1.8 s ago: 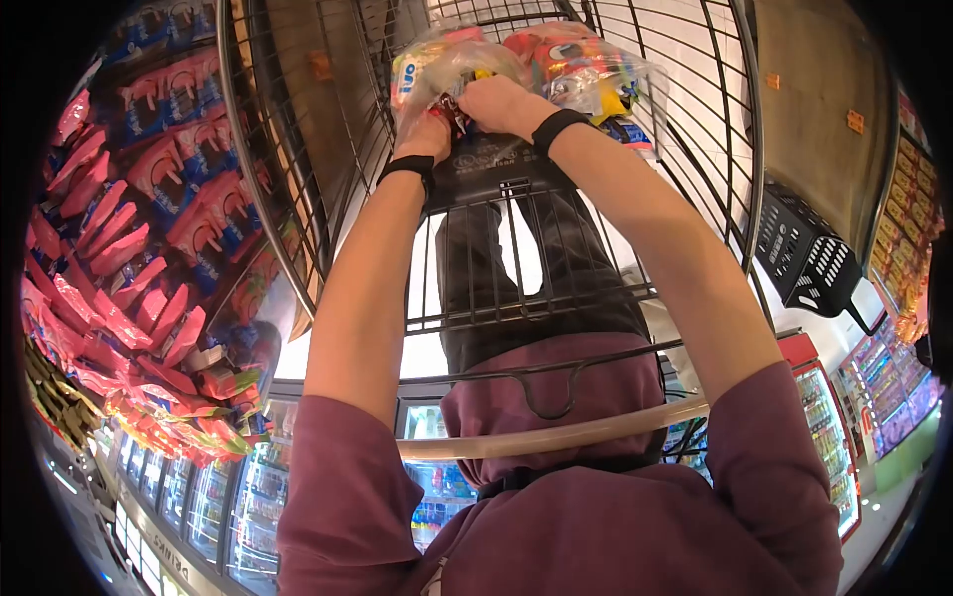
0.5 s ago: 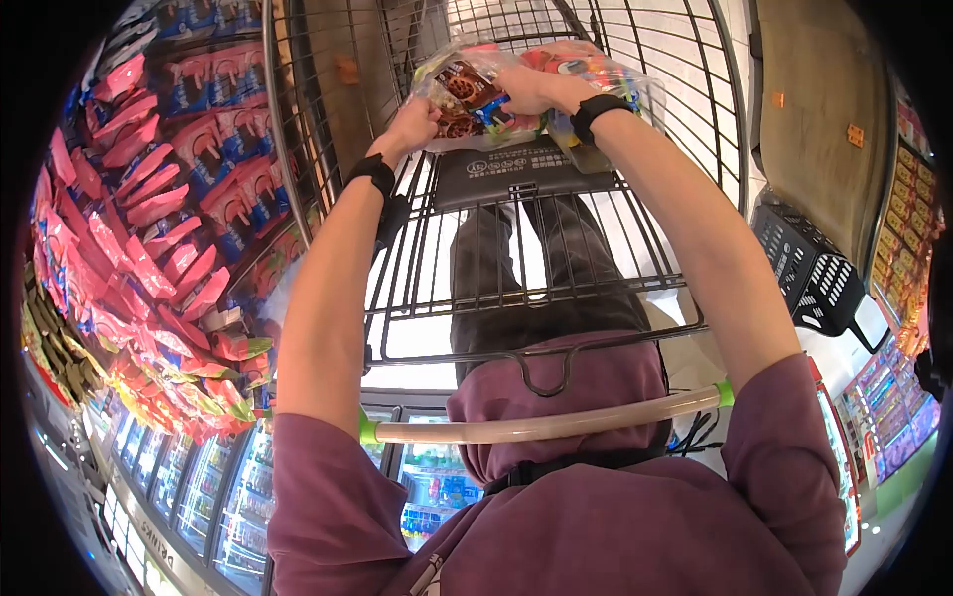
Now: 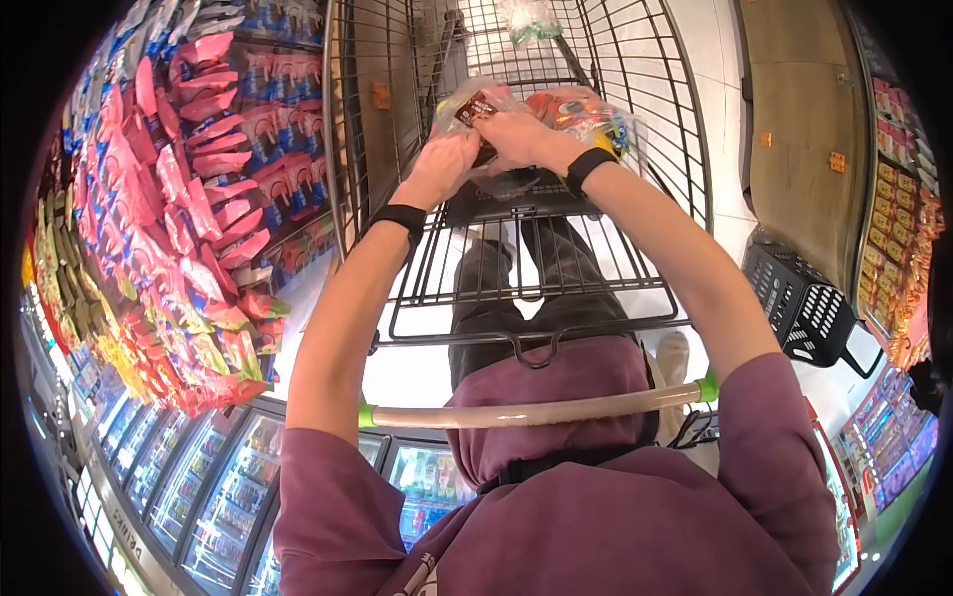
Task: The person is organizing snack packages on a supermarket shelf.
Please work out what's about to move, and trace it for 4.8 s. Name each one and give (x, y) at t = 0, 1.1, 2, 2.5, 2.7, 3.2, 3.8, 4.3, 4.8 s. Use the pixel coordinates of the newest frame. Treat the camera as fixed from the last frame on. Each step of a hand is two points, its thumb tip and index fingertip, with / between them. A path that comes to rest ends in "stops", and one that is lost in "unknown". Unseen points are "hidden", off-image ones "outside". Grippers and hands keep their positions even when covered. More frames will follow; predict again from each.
brown chocolate cookie packet: (476, 119) (293, 472) (245, 505) (242, 511) (255, 504) (288, 491) (304, 517) (308, 511) (302, 507)
left hand: (466, 154)/(467, 141) (287, 485)/(273, 461) (228, 510)/(240, 507) (227, 509)/(236, 503) (247, 501)/(252, 490) (272, 495)/(280, 486) (272, 519)/(282, 504) (277, 508)/(276, 500) (265, 507)/(284, 501)
right hand: (491, 166)/(492, 140) (285, 476)/(281, 438) (213, 494)/(235, 486) (216, 513)/(228, 500) (232, 513)/(242, 497) (300, 499)/(306, 485) (308, 526)/(302, 506) (317, 516)/(325, 507) (285, 504)/(301, 493)

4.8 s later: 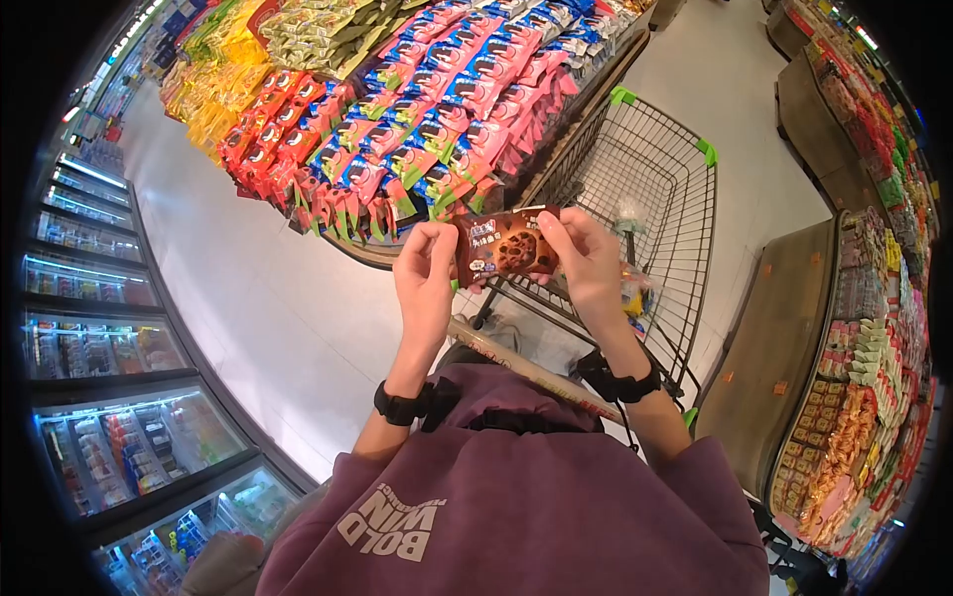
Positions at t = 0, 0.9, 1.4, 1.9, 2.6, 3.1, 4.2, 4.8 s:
brown chocolate cookie packet: (505, 246) (516, 232) (504, 242) (494, 270) (447, 237) (476, 219) (493, 247) (511, 244)
left hand: (447, 228)/(461, 243) (464, 236)/(477, 261) (495, 259)/(477, 228) (483, 283)/(474, 255) (449, 282)/(450, 248) (484, 259)/(476, 244) (485, 260)/(467, 228) (466, 258)/(484, 235)
right hand: (545, 218)/(537, 232) (556, 220)/(551, 218) (540, 245)/(542, 231) (521, 280)/(517, 248) (461, 258)/(466, 219) (501, 233)/(504, 208) (520, 237)/(513, 190) (521, 251)/(520, 219)

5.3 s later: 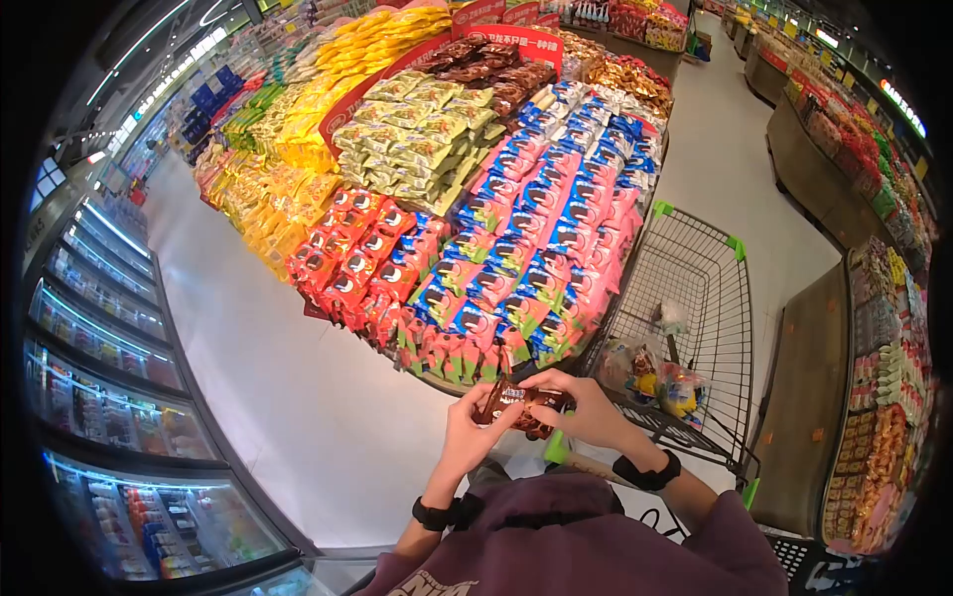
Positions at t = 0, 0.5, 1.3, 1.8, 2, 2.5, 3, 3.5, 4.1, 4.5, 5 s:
brown chocolate cookie packet: (523, 405) (356, 416) (378, 324) (445, 218) (458, 212) (451, 217) (435, 205) (433, 215) (427, 223) (446, 153) (535, 82)
left hand: (517, 407)/(510, 393) (356, 409)/(354, 405) (357, 316)/(374, 317) (413, 217)/(428, 223) (425, 215)/(438, 203) (413, 188)/(412, 209) (400, 184)/(405, 200) (405, 209)/(415, 191) (417, 219)/(433, 190) (428, 132)/(435, 138) (465, 66)/(463, 67)
right hand: (534, 413)/(526, 388) (362, 438)/(347, 399) (372, 347)/(369, 298) (480, 219)/(489, 213) (490, 222)/(494, 217) (492, 199)/(497, 213) (468, 204)/(473, 199) (470, 215)/(475, 211) (438, 261)/(440, 198) (445, 169)/(463, 129) (528, 89)/(543, 70)

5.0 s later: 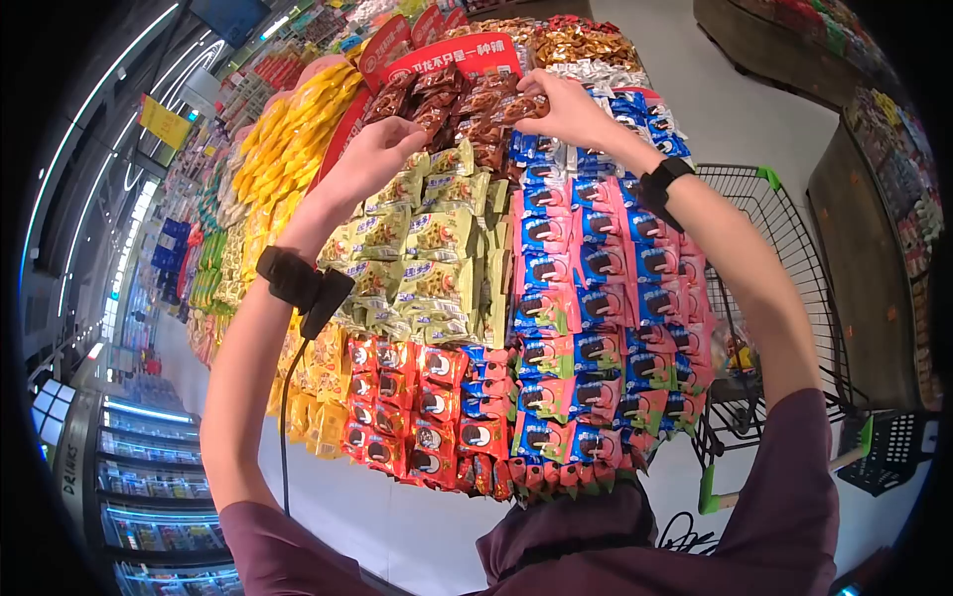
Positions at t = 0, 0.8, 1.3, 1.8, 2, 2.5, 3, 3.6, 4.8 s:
brown chocolate cookie packet: (520, 109) (480, 129) (479, 128) (479, 128) (478, 127) (478, 128) (478, 129) (474, 125) (487, 128)
left hand: (423, 137)/(418, 135) (446, 145)/(460, 137) (448, 147)/(462, 137) (444, 147)/(463, 137) (443, 149)/(461, 139) (444, 149)/(462, 137) (443, 146)/(462, 136) (439, 132)/(454, 118) (440, 129)/(458, 121)
right hand: (517, 124)/(520, 88) (476, 145)/(469, 130) (481, 137)/(489, 129) (483, 139)/(496, 124) (486, 137)/(503, 120) (492, 128)/(501, 124) (490, 140)/(499, 124) (499, 133)/(484, 120) (492, 139)/(503, 140)

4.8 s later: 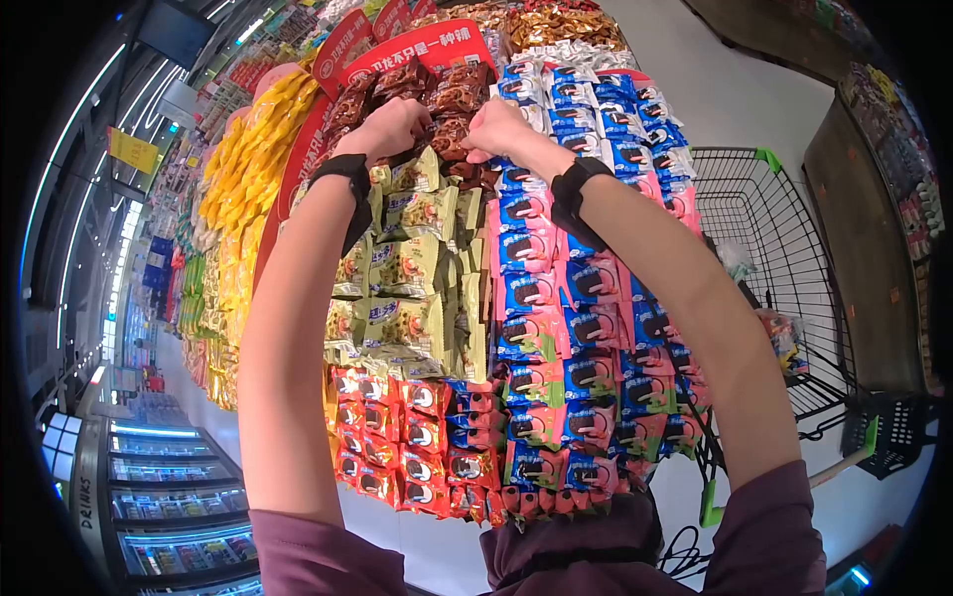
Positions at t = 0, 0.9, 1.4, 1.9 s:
left hand: (402, 135)/(423, 124) (430, 134)/(433, 120) (407, 118)/(407, 111) (453, 482)/(466, 467)
right hand: (461, 142)/(474, 142) (456, 138)/(456, 127) (461, 144)/(452, 129) (572, 329)/(559, 308)

